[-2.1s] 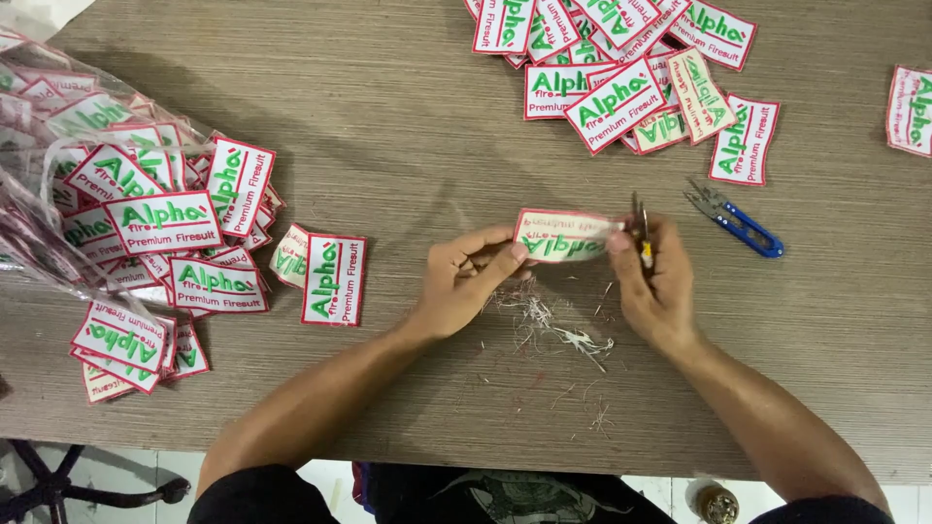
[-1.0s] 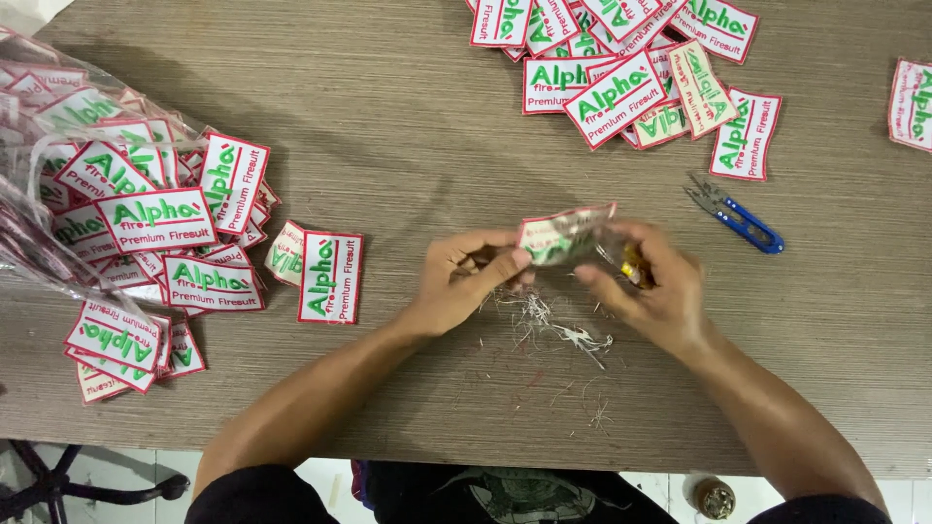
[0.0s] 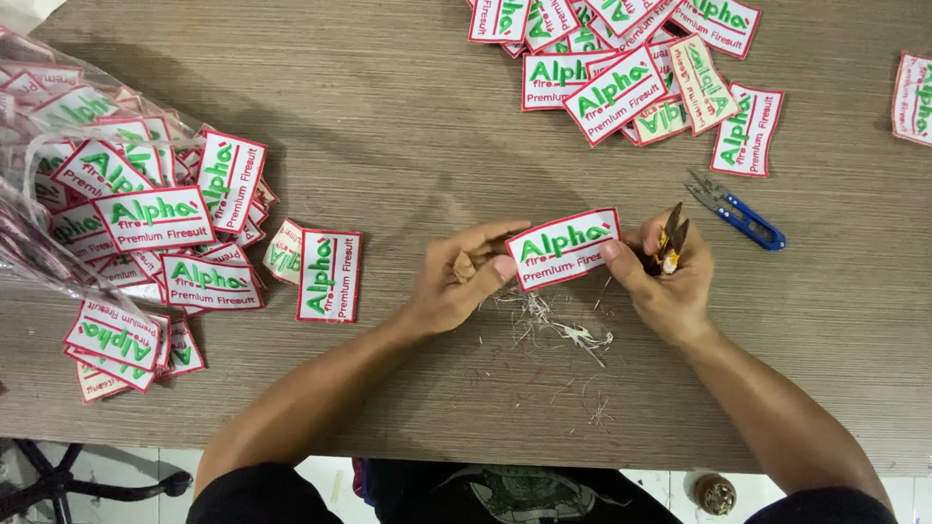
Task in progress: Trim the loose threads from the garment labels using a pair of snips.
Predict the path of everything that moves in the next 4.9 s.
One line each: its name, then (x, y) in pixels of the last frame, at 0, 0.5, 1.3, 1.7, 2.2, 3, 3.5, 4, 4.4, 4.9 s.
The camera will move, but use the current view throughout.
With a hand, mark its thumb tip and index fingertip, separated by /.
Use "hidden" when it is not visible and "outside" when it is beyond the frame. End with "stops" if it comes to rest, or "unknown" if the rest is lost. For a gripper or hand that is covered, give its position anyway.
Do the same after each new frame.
yellow-handled thread snips: (670, 245) (605, 262) (600, 272) (586, 264) (587, 261) (584, 263) (583, 264) (584, 264) (613, 231) (616, 231)
red-bordered Alpha garment label: (565, 249) (540, 233) (537, 234) (549, 224) (545, 221) (545, 227) (547, 226) (547, 229) (518, 167) (517, 159)
left hand: (512, 264)/(525, 226) (519, 255)/(505, 230) (526, 256)/(511, 229) (530, 252)/(520, 220) (531, 257)/(519, 224) (530, 264)/(522, 226) (530, 260)/(520, 221) (532, 262)/(521, 222) (510, 224)/(486, 167) (367, 267)/(341, 206)
right hand: (604, 242)/(644, 254) (578, 269)/(602, 244) (579, 276)/(591, 263) (565, 266)/(584, 250) (568, 261)/(591, 248) (573, 268)/(589, 259) (573, 270)/(590, 258) (576, 268)/(586, 263) (614, 231)/(606, 241) (607, 228)/(605, 247)

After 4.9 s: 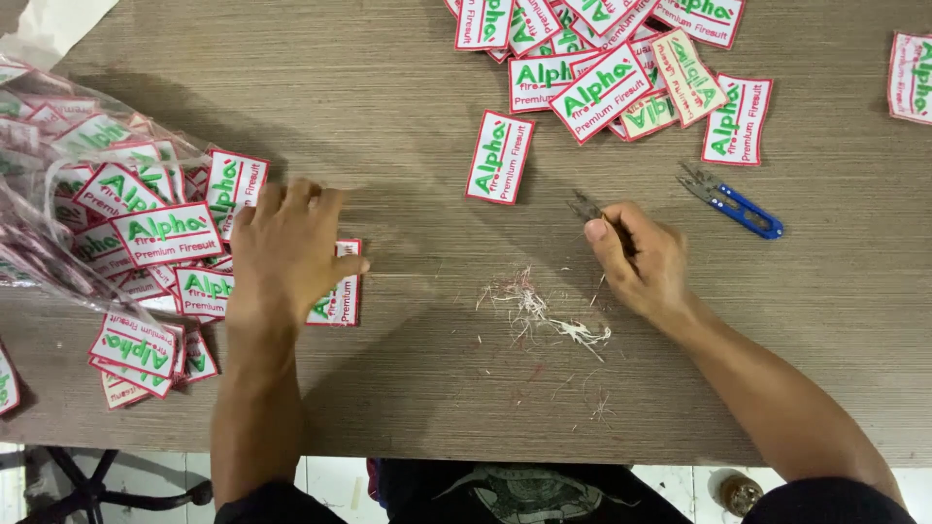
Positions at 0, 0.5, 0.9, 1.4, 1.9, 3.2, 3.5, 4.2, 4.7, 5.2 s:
yellow-handled thread snips: (603, 223) (602, 232) (582, 260) (647, 222) (649, 231) (601, 241) (597, 250) (608, 249) (623, 255) (605, 238)
red-bordered Alpha garment label: (333, 282) (423, 247) (527, 268) (576, 223) (576, 229) (551, 205) (554, 210) (555, 213) (553, 261) (541, 262)
left hand: (364, 268)/(337, 211) (438, 211)/(446, 206) (539, 223)/(543, 216) (537, 258)/(550, 276) (577, 284)/(577, 284) (532, 242)/(534, 224) (535, 244)/(540, 228) (534, 243)/(542, 230) (559, 260)/(560, 239) (553, 262)/(552, 242)
right hand: (594, 220)/(593, 239) (582, 233)/(591, 239) (548, 263)/(555, 255) (592, 208)/(597, 224) (599, 211)/(604, 238) (577, 243)/(602, 225) (574, 244)/(594, 230) (584, 255)/(600, 241) (591, 237)/(593, 252) (607, 227)/(591, 248)

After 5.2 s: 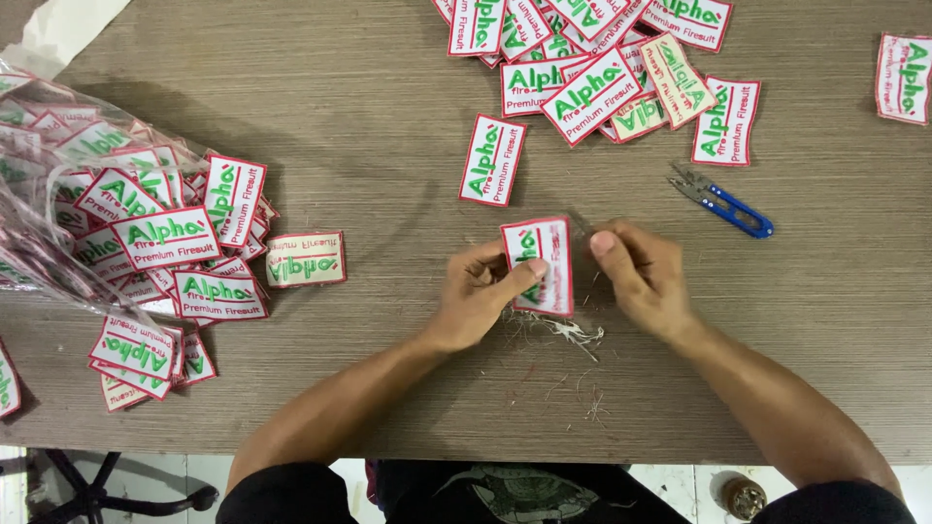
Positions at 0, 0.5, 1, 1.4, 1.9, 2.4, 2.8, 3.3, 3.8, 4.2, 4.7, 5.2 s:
yellow-handled thread snips: (600, 242) (612, 262) (593, 262) (590, 263) (609, 241) (604, 252) (600, 255) (613, 252) (608, 274) (604, 291) (623, 295) (603, 285)
red-bordered Alpha garment label: (537, 266) (535, 292) (548, 288) (548, 291) (550, 287) (535, 288) (535, 290) (537, 290) (533, 297) (533, 306) (532, 304) (539, 285)
left hand: (548, 266)/(548, 247) (503, 253)/(567, 266) (551, 274)/(547, 268) (553, 275)/(552, 269) (548, 270)/(553, 263) (542, 265)/(552, 262) (545, 268)/(554, 261) (542, 266)/(551, 267) (545, 270)/(555, 279) (555, 273)/(561, 293) (550, 267)/(537, 305) (535, 255)/(542, 251)
right hand: (602, 232)/(587, 252) (579, 263)/(571, 263) (582, 251)/(582, 278) (578, 259)/(579, 280) (599, 230)/(602, 261) (578, 259)/(621, 247) (574, 262)/(615, 244) (595, 255)/(621, 246) (589, 280)/(620, 265) (588, 299)/(622, 278) (614, 325)/(616, 291) (579, 309)/(583, 296)

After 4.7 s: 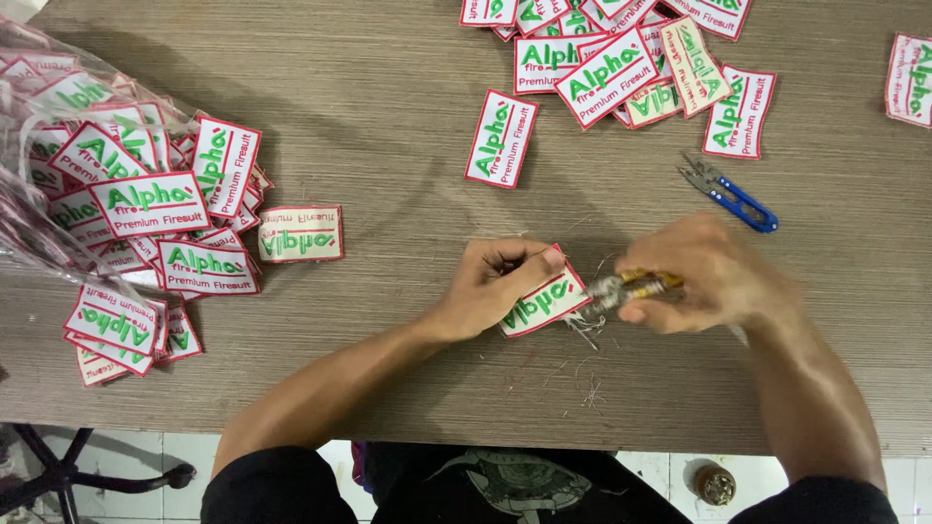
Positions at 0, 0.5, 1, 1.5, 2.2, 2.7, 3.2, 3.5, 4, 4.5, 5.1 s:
yellow-handled thread snips: (635, 287) (612, 277) (619, 222) (605, 221) (615, 232) (595, 257) (596, 265) (593, 274) (638, 237) (642, 234) (687, 219)
red-bordered Alpha garment label: (542, 293) (547, 273) (553, 229) (553, 239) (549, 245) (553, 252) (556, 265) (556, 268) (566, 264) (565, 253) (580, 231)
left hand: (562, 255)/(546, 294) (547, 242)/(553, 239) (547, 227)/(554, 208) (559, 248)/(554, 215) (542, 226)/(547, 221) (545, 237)/(553, 231) (554, 248)/(563, 242) (558, 252)/(566, 251) (556, 243)/(566, 251) (504, 195)/(528, 195) (565, 242)/(572, 223)
right hand: (625, 317)/(627, 283) (586, 300)/(591, 286) (603, 238)/(623, 216) (591, 226)/(615, 216) (578, 233)/(601, 218) (571, 264)/(624, 261) (574, 273)/(623, 262) (567, 283)/(605, 263) (601, 272)/(647, 242) (589, 251)/(630, 251) (615, 223)/(661, 235)

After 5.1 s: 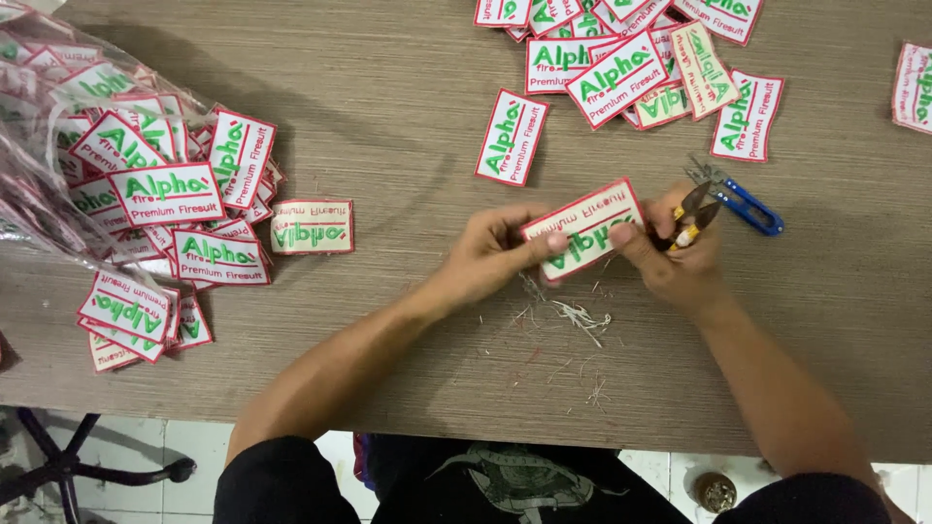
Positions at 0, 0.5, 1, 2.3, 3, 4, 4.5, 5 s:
yellow-handled thread snips: (690, 220) (740, 197) (704, 218) (652, 229) (657, 220) (614, 225) (628, 217) (609, 236)
red-bordered Alpha garment label: (584, 230) (627, 189) (604, 202) (564, 215) (600, 209) (576, 223) (578, 236) (559, 239)
left hand: (569, 240)/(576, 222) (508, 188)/(528, 236) (533, 209)/(553, 206) (523, 187)/(527, 183) (571, 314)/(538, 298) (546, 216)/(548, 197) (554, 221)/(549, 202) (564, 230)/(556, 195)
right hand: (618, 223)/(664, 235) (668, 184)/(701, 209) (643, 202)/(683, 225) (615, 216)/(608, 226) (624, 203)/(628, 239) (589, 225)/(620, 212) (604, 219)/(628, 203) (576, 224)/(581, 230)

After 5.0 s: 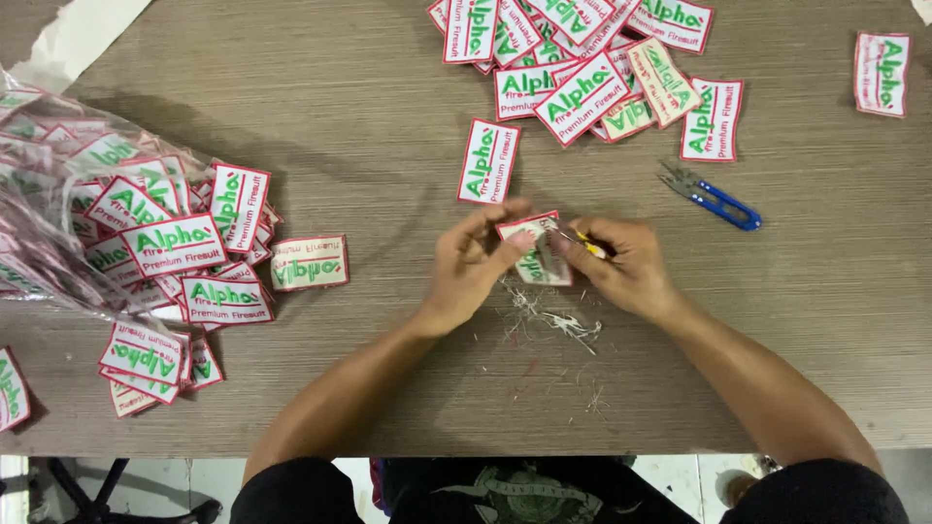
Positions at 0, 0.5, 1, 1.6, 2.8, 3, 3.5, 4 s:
yellow-handled thread snips: (585, 243) (624, 198) (603, 222) (623, 216) (644, 201) (652, 199) (607, 233) (606, 237)
red-bordered Alpha garment label: (537, 250) (541, 253) (554, 258) (561, 230) (576, 242) (582, 239) (555, 263) (550, 232)
left hand: (539, 241)/(529, 209) (532, 232)/(526, 216) (535, 225)/(543, 220) (389, 202)/(484, 228) (572, 329)/(573, 320) (550, 300)/(553, 299) (554, 243)/(542, 252) (536, 212)/(542, 206)
right hand: (553, 235)/(559, 240) (599, 209)/(593, 223) (567, 217)/(573, 236) (585, 208)/(592, 218) (600, 188)/(595, 197) (611, 187)/(603, 193) (573, 216)/(579, 219) (560, 252)/(574, 238)

